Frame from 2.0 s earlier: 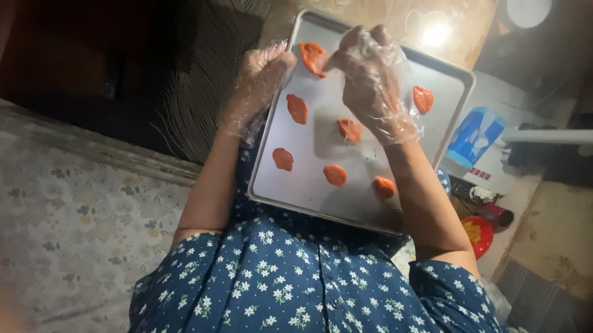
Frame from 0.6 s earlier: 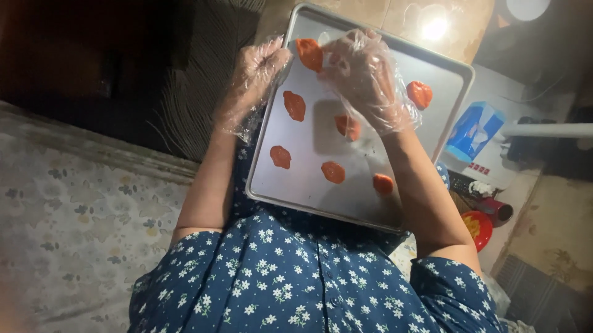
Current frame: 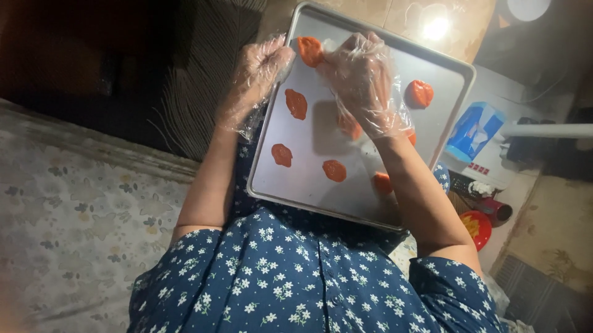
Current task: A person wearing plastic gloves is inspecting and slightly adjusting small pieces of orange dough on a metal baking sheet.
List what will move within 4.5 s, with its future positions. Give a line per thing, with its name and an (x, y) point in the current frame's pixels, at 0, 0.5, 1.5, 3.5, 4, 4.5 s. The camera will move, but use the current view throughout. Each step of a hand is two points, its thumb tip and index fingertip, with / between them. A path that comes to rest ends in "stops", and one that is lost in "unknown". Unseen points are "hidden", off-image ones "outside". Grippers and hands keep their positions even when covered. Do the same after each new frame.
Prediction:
left hand: (290, 49)/(271, 69) (293, 47)/(274, 68) (285, 58)/(269, 70) (290, 53)/(273, 67) (290, 50)/(286, 63) (290, 49)/(273, 72)
right hand: (328, 63)/(327, 68) (324, 48)/(325, 26) (328, 11)/(315, 13) (356, 27)/(324, 37) (334, 59)/(335, 59) (332, 65)/(332, 71)

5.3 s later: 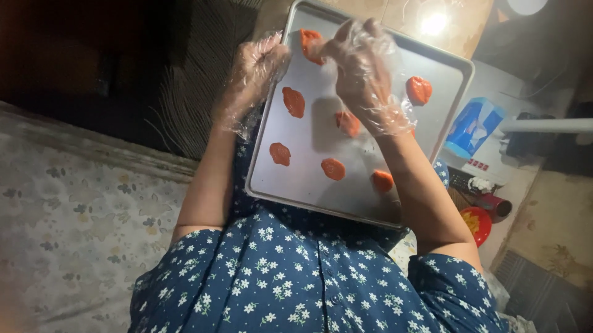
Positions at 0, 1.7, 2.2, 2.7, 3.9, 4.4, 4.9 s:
left hand: (286, 50)/(277, 49) (287, 51)/(275, 69) (287, 50)/(275, 70) (288, 47)/(267, 67) (282, 47)/(262, 63) (286, 51)/(266, 65) (287, 49)/(278, 63)
right hand: (348, 42)/(320, 51) (351, 34)/(324, 32) (358, 35)/(326, 44) (359, 53)/(331, 57) (339, 43)/(325, 55) (333, 33)/(313, 44) (325, 24)/(308, 34)

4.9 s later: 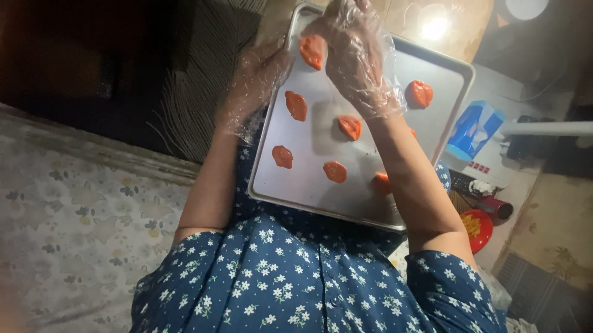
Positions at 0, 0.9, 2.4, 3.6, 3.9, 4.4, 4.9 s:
left hand: (289, 51)/(280, 65) (287, 56)/(271, 72) (290, 53)/(278, 71) (289, 52)/(274, 70) (288, 53)/(267, 70) stops
right hand: (327, 27)/(310, 37) (349, 33)/(328, 36) (347, 46)/(311, 51) (355, 46)/(324, 49) (349, 52)/(317, 49) (351, 42)/(324, 40) (347, 49)/(327, 55)

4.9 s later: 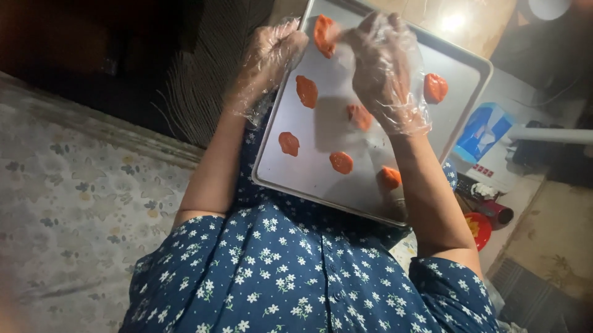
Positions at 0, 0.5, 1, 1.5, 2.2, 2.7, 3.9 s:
metal baking sheet: (369, 107) (370, 108) (368, 107) (373, 116) (366, 121) (367, 117) (370, 117)
left hand: (303, 35)/(283, 54) (303, 34)/(286, 57) (302, 34)/(287, 51) (290, 77)/(292, 43) (282, 82)/(293, 57) (286, 80)/(292, 83) (289, 79)/(274, 93)
right hand: (366, 34)/(344, 39) (337, 50)/(338, 59) (444, 69)/(440, 79) (396, 126)/(383, 127) (381, 111)/(361, 109) (400, 105)/(372, 109) (397, 120)/(362, 119)

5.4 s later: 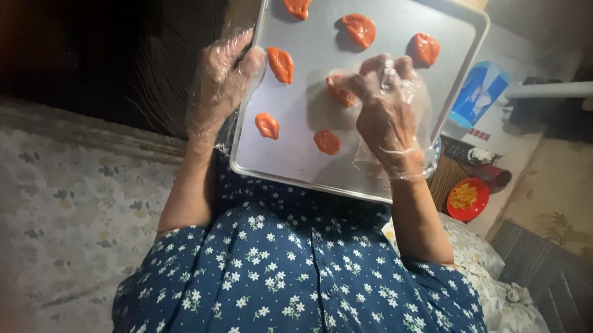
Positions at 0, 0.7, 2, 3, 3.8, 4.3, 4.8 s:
right hand: (385, 79)/(344, 78) (341, 71)/(342, 76) (382, 94)/(358, 97) (373, 81)/(357, 89) (388, 86)/(361, 92) (382, 80)/(352, 85) (369, 81)/(335, 88)

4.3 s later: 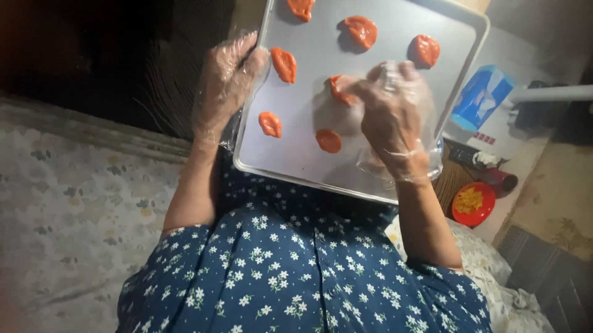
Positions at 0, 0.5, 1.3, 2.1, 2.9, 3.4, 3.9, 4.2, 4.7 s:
right hand: (383, 80)/(354, 85) (371, 81)/(337, 88) (385, 94)/(357, 96) (380, 84)/(354, 87) (318, 53)/(282, 50) (329, 59)/(276, 52) (326, 61)/(296, 69) (336, 65)/(293, 71) (334, 57)/(294, 61)

